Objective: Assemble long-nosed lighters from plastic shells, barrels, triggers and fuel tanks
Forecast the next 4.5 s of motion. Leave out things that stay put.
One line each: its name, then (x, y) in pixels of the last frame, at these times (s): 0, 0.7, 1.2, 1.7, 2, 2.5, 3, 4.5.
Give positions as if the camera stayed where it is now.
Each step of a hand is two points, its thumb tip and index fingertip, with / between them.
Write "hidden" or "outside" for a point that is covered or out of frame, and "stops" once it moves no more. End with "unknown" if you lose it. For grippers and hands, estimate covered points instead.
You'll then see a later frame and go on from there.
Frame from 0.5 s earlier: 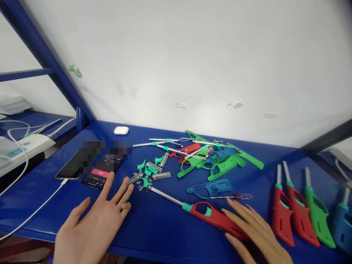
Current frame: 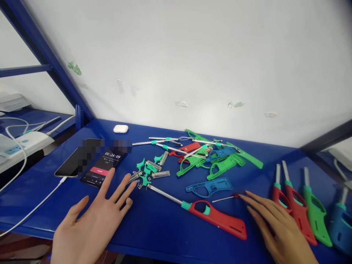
screwdriver with translucent red and purple handle: (237, 196) (234, 201) (237, 203) (237, 203) (236, 203) (262, 208) hidden (166, 214)
left hand: (92, 196)/(113, 167) (94, 195)/(117, 166) (95, 196)/(114, 167) (94, 197)/(114, 167) (90, 195)/(115, 166) (88, 199)/(112, 168) (91, 199)/(109, 168) (91, 197)/(106, 171)
right hand: (253, 214)/(241, 198) (244, 210)/(239, 202) (251, 216)/(242, 204) (250, 217)/(241, 205) (251, 215)/(241, 205) (267, 222)/(265, 212) unknown

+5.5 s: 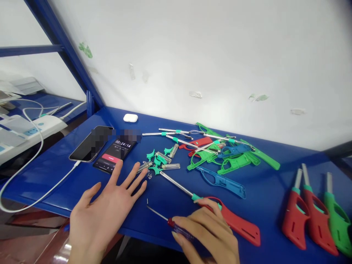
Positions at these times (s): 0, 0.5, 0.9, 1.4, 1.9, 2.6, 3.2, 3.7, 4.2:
screwdriver with translucent red and purple handle: (172, 223) (174, 222) (171, 222) (176, 219) (175, 218) (173, 217) (178, 217) (171, 222) (155, 202)
left hand: (106, 182)/(117, 156) (106, 183)/(125, 157) unknown
right hand: (182, 220)/(176, 223) (184, 221)/(177, 225) (181, 221)/(175, 224) (187, 219)/(181, 220) (184, 218)/(178, 219) (182, 219)/(176, 218) (189, 217)/(182, 220) (175, 206)/(172, 220) (149, 201)/(152, 203)

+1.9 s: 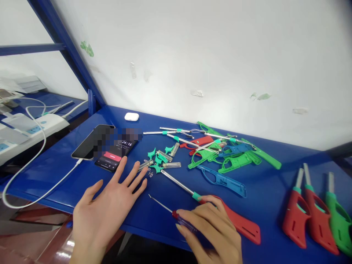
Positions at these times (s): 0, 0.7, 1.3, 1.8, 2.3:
screwdriver with translucent red and purple handle: (175, 215) (174, 214) (178, 215) (172, 220) (156, 200)
right hand: (185, 216)/(179, 217) (183, 216)/(177, 216) (190, 214)/(183, 217) (176, 204)/(173, 217) (149, 198)/(153, 201)

